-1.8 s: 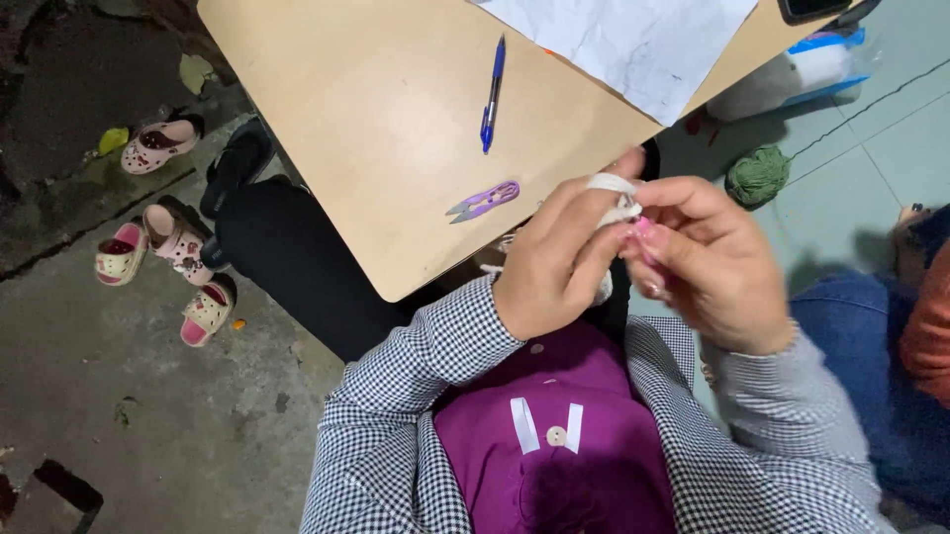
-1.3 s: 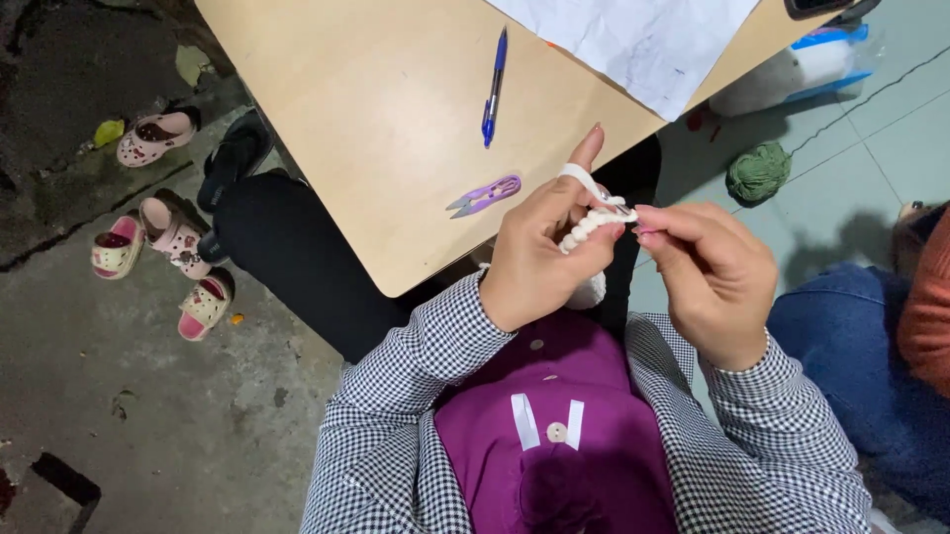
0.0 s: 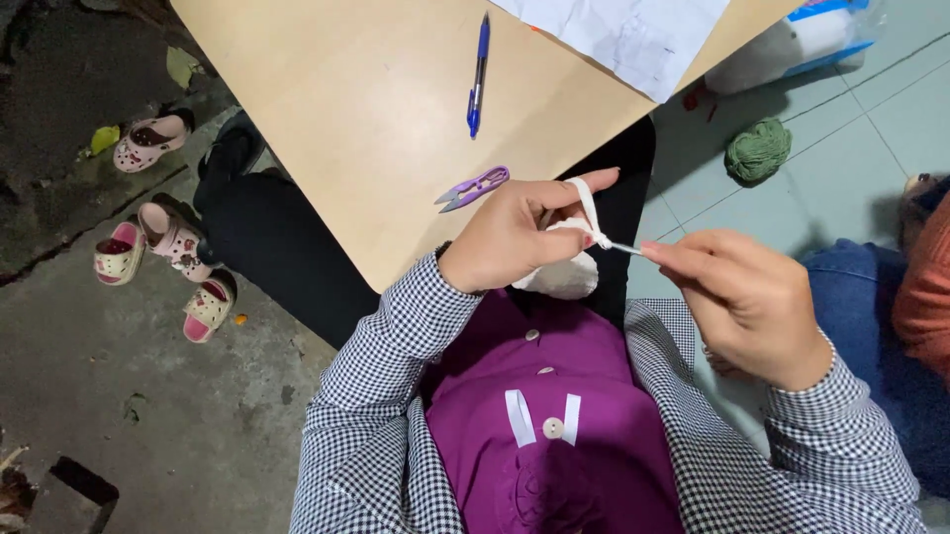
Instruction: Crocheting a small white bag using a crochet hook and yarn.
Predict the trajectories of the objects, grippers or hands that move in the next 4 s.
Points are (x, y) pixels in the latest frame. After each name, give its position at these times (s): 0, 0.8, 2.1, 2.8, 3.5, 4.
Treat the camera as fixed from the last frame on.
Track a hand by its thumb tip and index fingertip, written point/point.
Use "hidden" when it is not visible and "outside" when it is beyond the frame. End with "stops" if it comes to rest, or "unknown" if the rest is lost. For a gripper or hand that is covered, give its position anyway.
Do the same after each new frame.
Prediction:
pink-handled crochet hook: (650, 255) (687, 198) (617, 240) (616, 189) (647, 160) (641, 149)
small white crochet bag piece: (566, 264) (595, 253) (556, 275) (562, 241) (570, 225) (569, 214)
left hand: (585, 240)/(599, 239) (613, 251)/(623, 246) (559, 203)/(550, 247) (563, 229)/(568, 116) (578, 187)/(590, 160) (595, 160)/(611, 99)
right hand: (671, 267)/(648, 250) (643, 187)/(658, 230) (553, 262)/(559, 236) (582, 205)/(580, 190) (631, 176)/(640, 141) (650, 157)/(644, 122)

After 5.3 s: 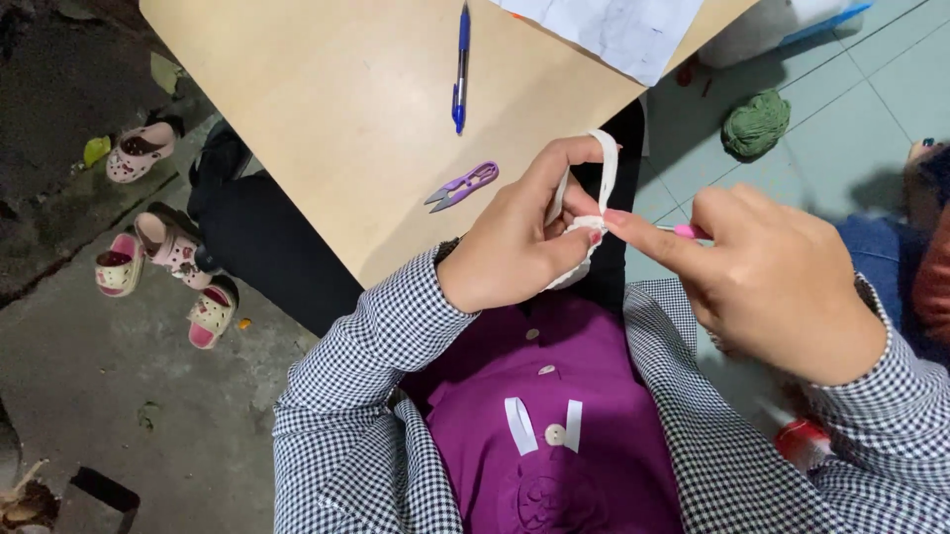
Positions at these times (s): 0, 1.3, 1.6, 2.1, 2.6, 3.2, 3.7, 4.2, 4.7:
pink-handled crochet hook: (675, 231) (619, 221) (640, 210) (605, 231) (609, 236) (624, 233) (608, 241) (580, 237) (586, 249)
small white crochet bag piece: (576, 252) (554, 237) (558, 237) (562, 233) (560, 238) (549, 235) (571, 244) (546, 251) (544, 256)
left hand: (589, 237)/(604, 160) (574, 213)/(543, 203) (575, 204)/(547, 199) (572, 215)/(553, 225) (572, 227)/(572, 152) (465, 255)/(468, 248) (572, 234)/(583, 201) (555, 244)/(545, 229) (549, 249)/(542, 233)
right hand: (697, 240)/(610, 217) (618, 218)/(595, 192) (664, 216)/(623, 211) (612, 233)/(595, 210) (605, 242)/(586, 200) (632, 244)/(605, 207) (610, 250)/(592, 218) (577, 241)/(568, 211) (586, 255)/(563, 217)

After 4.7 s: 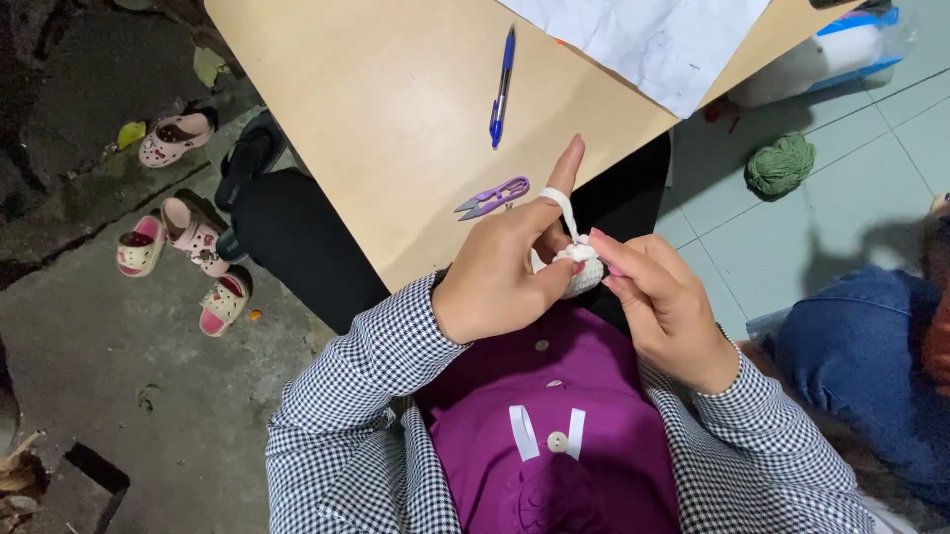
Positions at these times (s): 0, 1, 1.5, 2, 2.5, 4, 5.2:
pink-handled crochet hook: (615, 267) (683, 251) (663, 258) (680, 254) (670, 252) (693, 249) (667, 249)
small white crochet bag piece: (577, 268) (602, 238) (590, 249) (584, 256) (594, 247) (610, 243) (592, 263)
left hand: (583, 262)/(578, 247) (600, 225)/(628, 181) (601, 240)/(632, 181) (600, 232)/(610, 223) (585, 235)/(632, 199) (612, 228)/(649, 182) (614, 226)/(643, 207)
right hand: (613, 273)/(595, 234) (686, 255)/(641, 220) (672, 276)/(631, 231) (697, 276)/(642, 229) (710, 281)/(635, 227) (706, 241)/(662, 233) (684, 254)/(662, 234)

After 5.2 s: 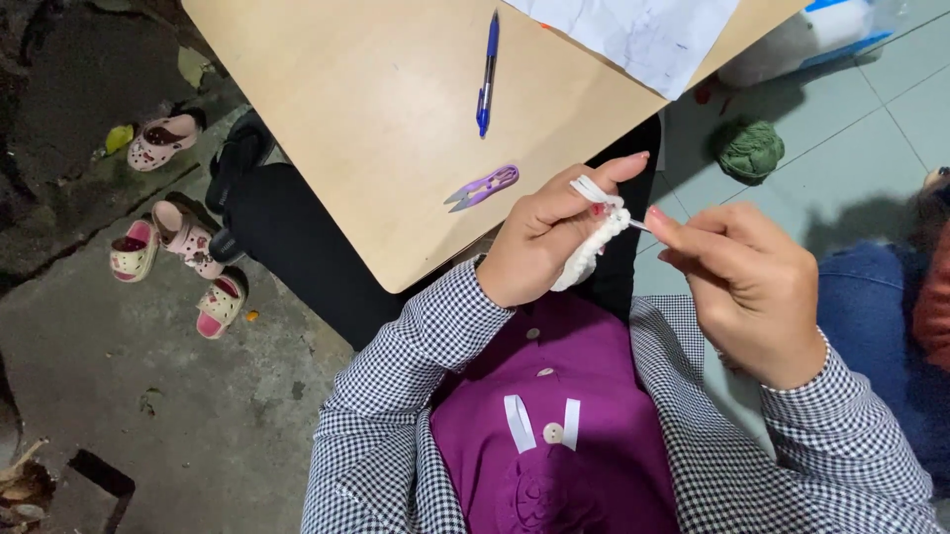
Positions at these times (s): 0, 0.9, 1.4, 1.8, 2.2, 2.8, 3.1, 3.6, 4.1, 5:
pink-handled crochet hook: (659, 234) (660, 246) (666, 250) (654, 234) (647, 229) (647, 228) (647, 229) (636, 242) (595, 237) (632, 228)
small white crochet bag piece: (583, 252) (587, 244) (593, 242) (599, 236) (593, 236) (586, 241) (590, 241) (577, 258) (546, 263) (566, 260)
left hand: (605, 214)/(633, 193) (607, 241)/(608, 226) (607, 248)/(618, 238) (616, 242)/(612, 229) (613, 246)/(606, 224) (609, 241)/(564, 111) (603, 238)/(617, 203) (529, 214)/(559, 207) (557, 251)/(574, 182) (595, 243)/(624, 213)
right hand: (676, 240)/(653, 219) (664, 251)/(643, 194) (702, 262)/(635, 228) (659, 248)/(641, 202) (653, 237)/(637, 206) (649, 234)/(629, 203) (652, 241)/(640, 213) (597, 268)/(591, 265) (575, 257)/(554, 251) (645, 231)/(627, 215)

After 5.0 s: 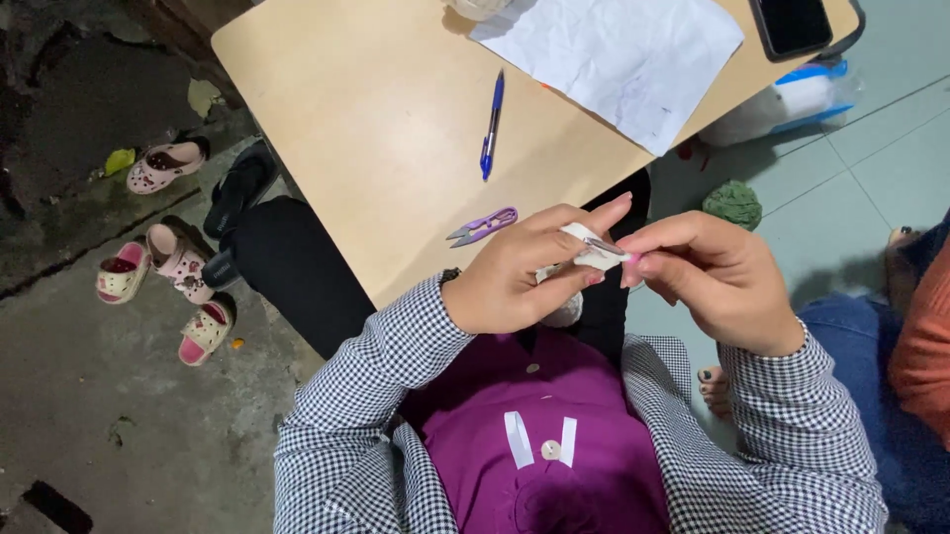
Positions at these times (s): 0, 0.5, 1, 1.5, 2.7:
pink-handled crochet hook: (629, 260) (634, 277) (676, 283) (625, 274) (629, 264)
small white crochet bag piece: (568, 286) (572, 291) (584, 279) (593, 260) (591, 261)
left hand: (595, 272)/(623, 245) (584, 280)/(590, 277) (598, 279)/(605, 281) (597, 264)/(595, 219) (603, 264)/(586, 267)
right hand: (641, 263)/(625, 248) (682, 281)/(614, 272) (686, 291)/(619, 265) (636, 274)/(617, 247) (630, 269)/(629, 259)

